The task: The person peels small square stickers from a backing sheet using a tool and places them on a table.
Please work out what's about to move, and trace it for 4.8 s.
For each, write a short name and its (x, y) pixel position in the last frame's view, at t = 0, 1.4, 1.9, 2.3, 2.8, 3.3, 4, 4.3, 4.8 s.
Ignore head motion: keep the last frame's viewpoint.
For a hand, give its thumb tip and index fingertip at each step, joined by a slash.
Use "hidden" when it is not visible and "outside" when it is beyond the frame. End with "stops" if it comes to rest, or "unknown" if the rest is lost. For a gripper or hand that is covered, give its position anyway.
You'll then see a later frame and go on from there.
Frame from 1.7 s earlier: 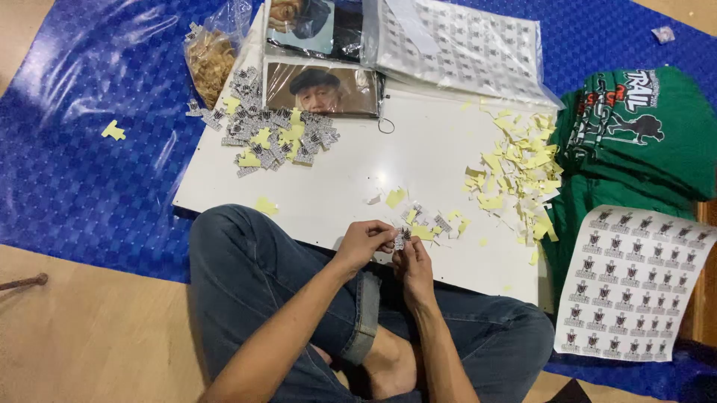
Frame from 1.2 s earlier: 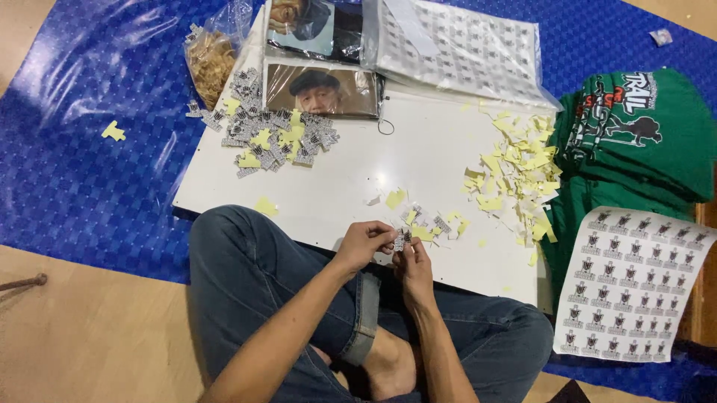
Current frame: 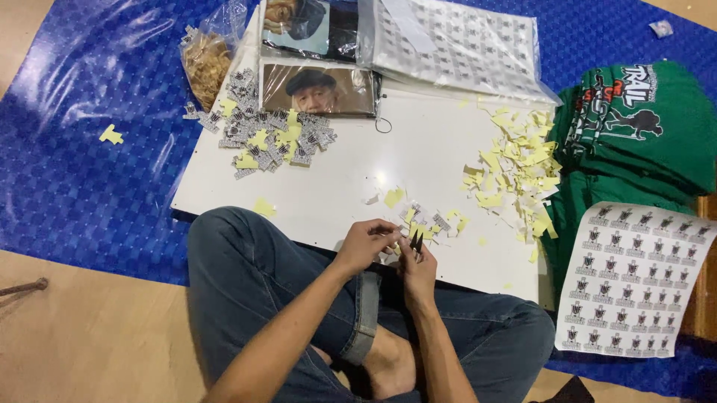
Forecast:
small black thread snips: (417, 243) (400, 240) stops

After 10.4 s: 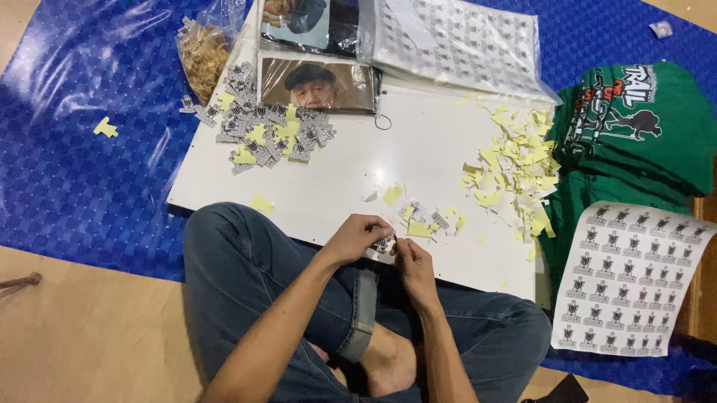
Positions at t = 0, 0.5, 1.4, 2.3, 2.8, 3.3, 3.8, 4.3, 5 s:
small black thread snips: (397, 243) (399, 241) (399, 241) (399, 242) (400, 242) (413, 238) (430, 223) (438, 225) (425, 224)
small printed logo sticker: (384, 244) (387, 243) (390, 246) (390, 246) (391, 248) (389, 238) (401, 227) (405, 224) (294, 131)
left hand: (390, 230)/(394, 229) (395, 233)/(397, 229) (397, 235)/(396, 230) (397, 236)/(398, 230) (398, 237)/(398, 230) (397, 228)/(396, 221) (400, 226)/(393, 213) (404, 235)/(402, 215) (308, 137)/(289, 129)
right hand: (400, 238)/(391, 255) (404, 237)/(394, 252) (403, 237)/(394, 251) (404, 238)/(394, 254) (405, 237)/(393, 251) (424, 232)/(401, 240) (414, 222)/(415, 229) (414, 219)/(420, 228) (416, 225)/(422, 216)

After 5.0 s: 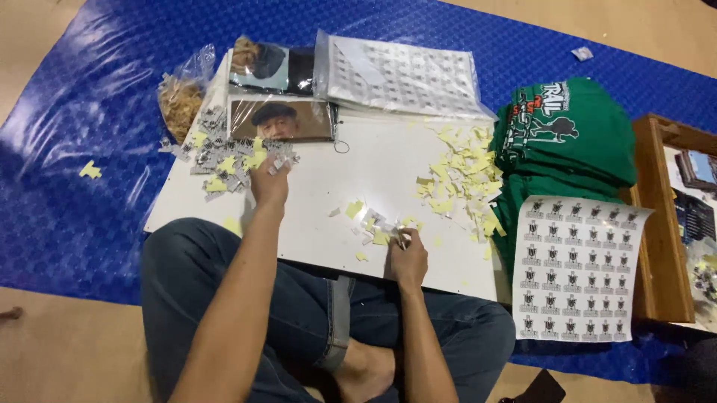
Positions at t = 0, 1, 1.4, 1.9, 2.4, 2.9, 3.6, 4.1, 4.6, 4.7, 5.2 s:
small black thread snips: (401, 240) (439, 250) (453, 252) (441, 252) (419, 257) (427, 253) (426, 251) (424, 251) (416, 252) stops
small printed logo sticker: hidden (414, 255) (423, 252) (412, 256) (398, 255) (402, 254) (400, 242) (393, 245) (387, 241) stops
left hand: (290, 165)/(274, 158) (392, 278)/(399, 260) (389, 270)/(397, 259) (400, 252)/(402, 243) (395, 248)/(396, 227) (403, 265)/(405, 238) (393, 246)/(398, 230) (393, 252)/(392, 223) (393, 248)/(388, 240) stops
right hand: (393, 241)/(399, 232) (422, 246)/(425, 260) (427, 250)/(438, 247) (418, 246)/(425, 246) (405, 253)/(403, 264) (412, 249)/(412, 256) (410, 247)/(409, 251) (408, 249)/(405, 254) (399, 252)/(398, 254) stops

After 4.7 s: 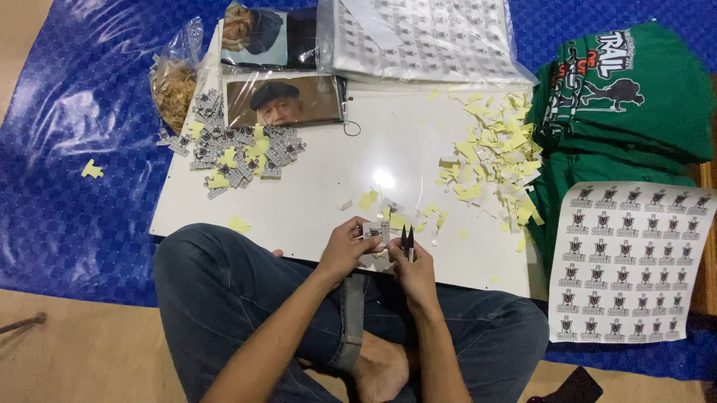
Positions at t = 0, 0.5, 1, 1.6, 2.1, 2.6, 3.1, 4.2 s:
small black thread snips: (408, 242) (406, 242) (402, 246) (417, 242) (416, 241) (419, 240) (415, 240) (382, 243)
small printed logo sticker: (376, 233) (377, 232) (370, 225) (384, 231) (381, 231) (384, 249) (375, 243) (365, 227)
left hand: (382, 241)/(378, 231) (379, 239)/(377, 231) (376, 230)/(373, 225) (379, 237)/(381, 233) (385, 240)/(378, 238) (386, 255)/(388, 249) (380, 244)/(379, 241) (372, 229)/(368, 226)
right hand: (389, 244)/(389, 245) (387, 242)/(387, 246) (414, 234)/(388, 243) (398, 239)/(399, 240) (396, 240)/(397, 240) (399, 236)/(397, 236) (396, 237)/(396, 242) (384, 245)/(375, 253)

